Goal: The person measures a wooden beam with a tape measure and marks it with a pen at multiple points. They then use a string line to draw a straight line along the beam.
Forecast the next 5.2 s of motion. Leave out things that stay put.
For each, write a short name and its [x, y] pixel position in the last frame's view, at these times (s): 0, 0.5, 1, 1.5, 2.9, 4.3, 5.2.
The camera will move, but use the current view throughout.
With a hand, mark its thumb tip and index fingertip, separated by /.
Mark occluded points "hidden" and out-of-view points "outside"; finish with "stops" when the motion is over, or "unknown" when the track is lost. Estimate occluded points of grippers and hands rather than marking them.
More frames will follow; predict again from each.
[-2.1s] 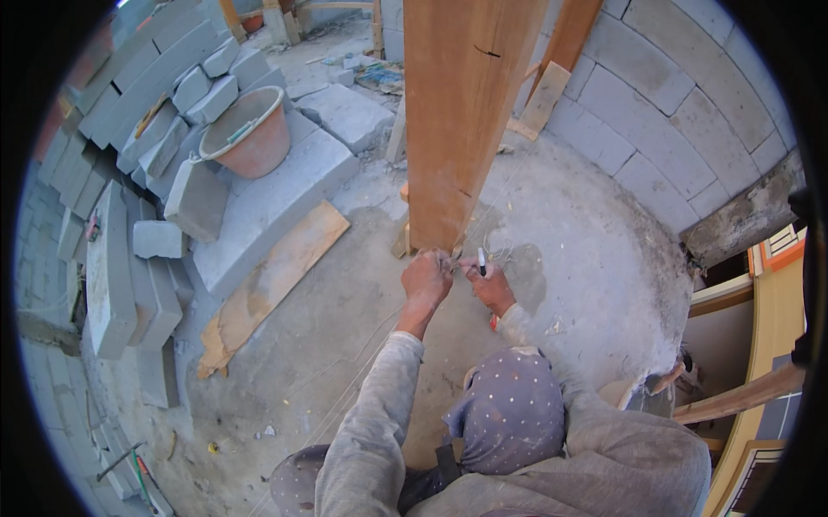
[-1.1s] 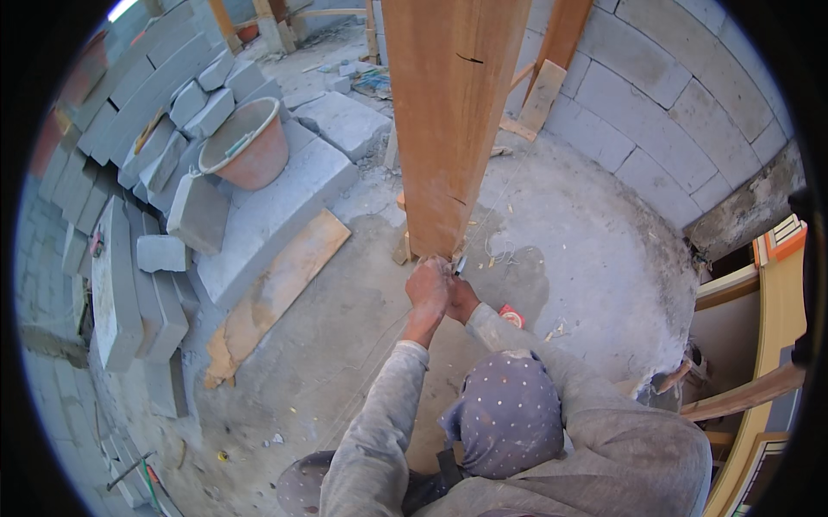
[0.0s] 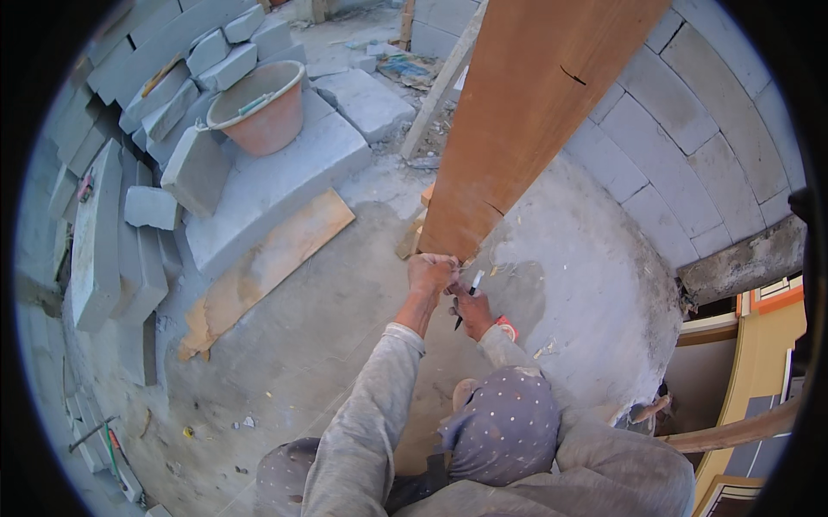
black and white marker pen: [470, 295] [485, 288] [480, 287] [483, 283] [488, 284] [480, 287] [490, 282]
right hand: [451, 283]/[447, 285] [463, 274]/[460, 273] [461, 280]/[458, 276] [465, 280]/[457, 278] [467, 281]/[464, 275] [460, 285]/[459, 276] [468, 281]/[469, 272]

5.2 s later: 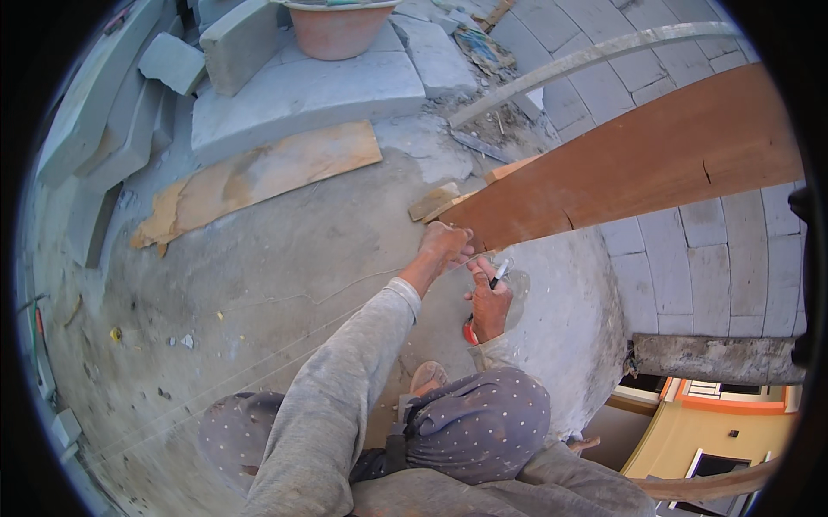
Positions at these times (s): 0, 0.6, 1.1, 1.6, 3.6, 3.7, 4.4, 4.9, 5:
black and white marker pen: [497, 278] [489, 277] [491, 277] [511, 266] [525, 268] [525, 268] hidden hidden hidden
thin white string line: [471, 258] [473, 257] [476, 255] [476, 253] [455, 214] [456, 215] [453, 212] stops
left hand: [470, 231]/[467, 238] [472, 239]/[477, 244] [469, 239]/[473, 239] [466, 235]/[471, 241] [462, 239]/[454, 201] stops
right hand: [479, 269]/[478, 261] [471, 269]/[473, 257] [480, 264]/[483, 254] [484, 261]/[499, 255] [520, 239]/[518, 231] [517, 232]/[514, 224] [499, 202]/[495, 195] stops

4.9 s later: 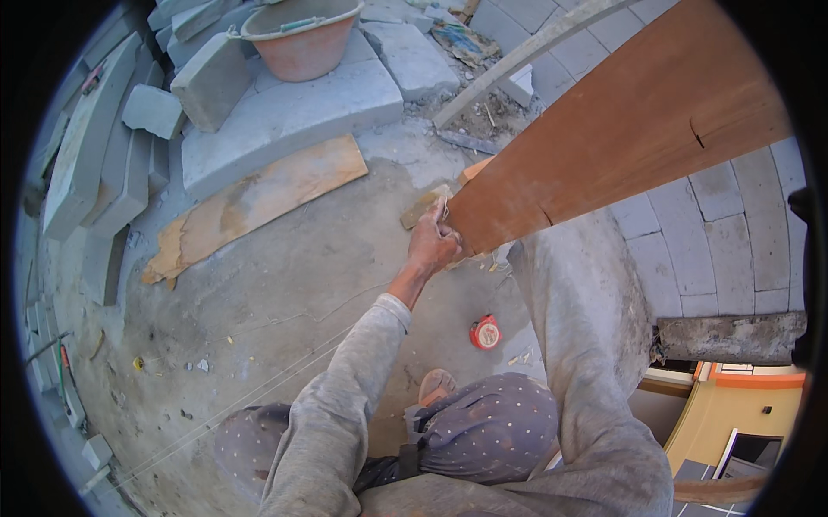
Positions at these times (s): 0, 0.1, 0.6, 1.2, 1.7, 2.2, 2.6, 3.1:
black and white marker pen: hidden hidden hidden [526, 242] [524, 253] [525, 267] [511, 309] [502, 318]
thin white string line: [441, 213] [441, 212] [437, 217] [449, 217] [449, 228] [459, 254] stops
left hand: [454, 237]/[441, 199] [454, 238]/[439, 200] [449, 232]/[430, 202] [456, 230]/[444, 203] [457, 229]/[446, 211] [450, 223]/[436, 225] [454, 246]/[453, 258] [456, 255]/[459, 259]
right hand: [487, 196]/[484, 189] [487, 196]/[484, 189] [508, 217]/[505, 212] [515, 249]/[502, 237] [511, 258]/[502, 245] [512, 271]/[505, 259] [500, 312]/[495, 302] [492, 322]/[486, 312]

